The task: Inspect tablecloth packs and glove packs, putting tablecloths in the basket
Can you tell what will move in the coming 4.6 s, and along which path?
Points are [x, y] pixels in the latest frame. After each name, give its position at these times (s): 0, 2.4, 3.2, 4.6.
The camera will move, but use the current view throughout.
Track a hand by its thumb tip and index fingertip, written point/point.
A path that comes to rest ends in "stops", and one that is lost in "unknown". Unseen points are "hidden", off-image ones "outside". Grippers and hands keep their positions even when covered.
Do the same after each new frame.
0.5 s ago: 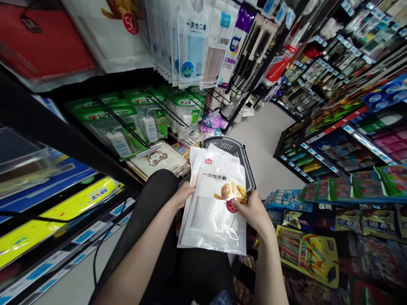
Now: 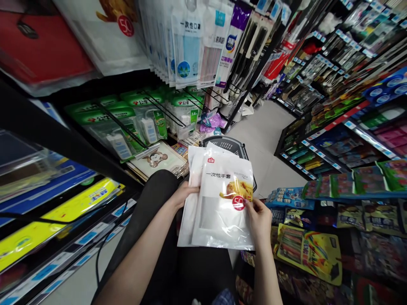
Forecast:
stack of white disposable glove packs: [194, 186] [214, 195] [201, 192] [191, 190]
left hand: [203, 190]/[205, 185] [201, 185]/[203, 181] [200, 179]/[201, 181] [200, 181]/[202, 183]
right hand: [247, 200]/[247, 204] [238, 188]/[235, 185] [238, 196]/[235, 195] [227, 199]/[236, 193]

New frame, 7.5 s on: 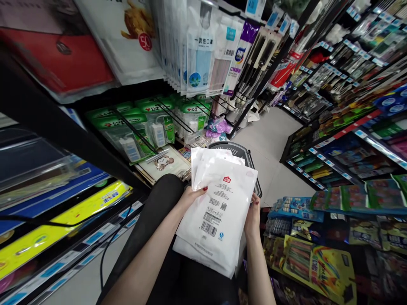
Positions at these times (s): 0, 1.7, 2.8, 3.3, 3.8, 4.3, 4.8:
stack of white disposable glove packs: [215, 208] [201, 183] [219, 206] [223, 213] [225, 213] [222, 215] [215, 207]
white disposable glove pack: [218, 212] [215, 216] [325, 216] [274, 180] [268, 171] hidden hidden
white disposable glove pack: hidden hidden [214, 220] [218, 230] [219, 230] [219, 225] [213, 213]
left hand: [208, 188]/[209, 184] [207, 191]/[210, 188] [204, 189]/[208, 183] [207, 196]/[211, 191] [208, 196]/[212, 191] [212, 194]/[215, 191] [206, 184]/[207, 184]
right hand: [252, 200]/[248, 192] [222, 204]/[236, 196] [325, 232]/[342, 227] [260, 198]/[262, 191] [260, 193]/[252, 193] [256, 199]/[251, 190] unknown

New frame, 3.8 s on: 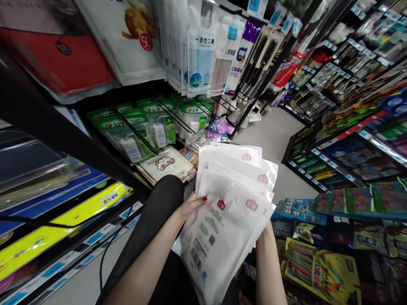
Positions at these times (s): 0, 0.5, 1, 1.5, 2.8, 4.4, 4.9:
stack of white disposable glove packs: [226, 216] [223, 217] [215, 210] [213, 207] [209, 177] hidden [223, 219]
white disposable glove pack: [219, 233] [220, 228] [213, 216] [217, 214] [216, 215] [264, 192] hidden
left hand: [208, 199]/[212, 193] [212, 196]/[216, 193] [206, 186]/[208, 186] [204, 185]/[206, 184] [205, 190]/[205, 189] unknown

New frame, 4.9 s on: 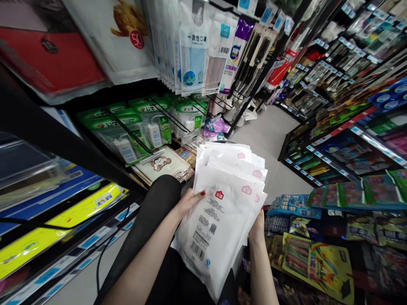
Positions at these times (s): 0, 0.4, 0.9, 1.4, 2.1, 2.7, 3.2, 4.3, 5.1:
stack of white disposable glove packs: [219, 216] [218, 217] [213, 208] [210, 200] [212, 182] [214, 169] [204, 183] [214, 207] [222, 220]
white disposable glove pack: [213, 227] [211, 225] [210, 216] [221, 214] [227, 193] [211, 222] [231, 223] [269, 190] hidden
white disposable glove pack: hidden hidden hidden hidden hidden hidden [199, 200] [191, 237] [209, 232]
left hand: [207, 193]/[210, 193] [205, 191]/[208, 191] [203, 187]/[205, 184] [202, 185]/[204, 185] unknown
right hand: [257, 205]/[252, 192] [257, 200]/[251, 189] [234, 209]/[243, 212] [247, 206]/[250, 216] [214, 210]/[209, 214] [229, 210]/[243, 200] [250, 214]/[252, 218] [265, 197]/[266, 190] [265, 187]/[261, 182]

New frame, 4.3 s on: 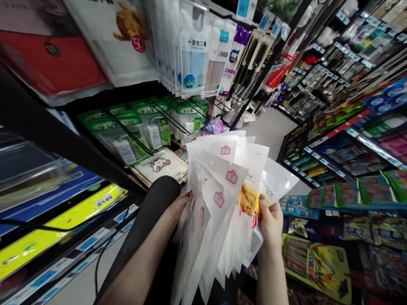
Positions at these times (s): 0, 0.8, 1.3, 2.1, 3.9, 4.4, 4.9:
stack of white disposable glove packs: [213, 208] [221, 220] [213, 207] [213, 203] hidden [218, 216] [213, 208]
white disposable glove pack: [191, 237] [208, 233] [211, 214] [279, 223] [297, 212] [261, 194] hidden
white disposable glove pack: hidden hidden hidden [214, 208] hidden [193, 225] [211, 214]
left hand: [194, 195]/[195, 192] [204, 196]/[204, 194] [202, 185]/[204, 185] [201, 184]/[204, 185] unknown
right hand: [263, 197]/[264, 190] [264, 187]/[259, 183] [229, 219]/[235, 220] [271, 234]/[274, 254] [309, 222]/[316, 221] [249, 205]/[252, 198] [250, 213]/[251, 216]

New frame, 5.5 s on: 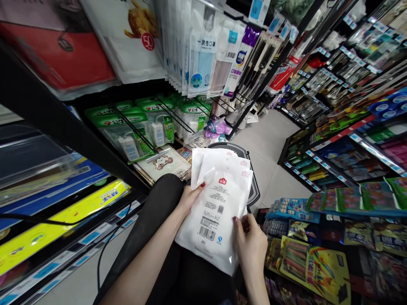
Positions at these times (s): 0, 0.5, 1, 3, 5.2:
stack of white disposable glove packs: [216, 205] [217, 197] [211, 177] [215, 211] hidden
white disposable glove pack: [215, 212] [310, 231] [225, 199] [265, 191] hidden
white disposable glove pack: hidden [217, 198] hidden [202, 215] [213, 224]
left hand: [206, 185]/[207, 185] [206, 185]/[207, 184] [205, 189]/[200, 193] [196, 186]/[198, 184] unknown
right hand: [236, 218]/[240, 229] [361, 253]/[347, 246] [203, 196]/[199, 198] [256, 206]/[260, 197] [238, 213]/[241, 213]

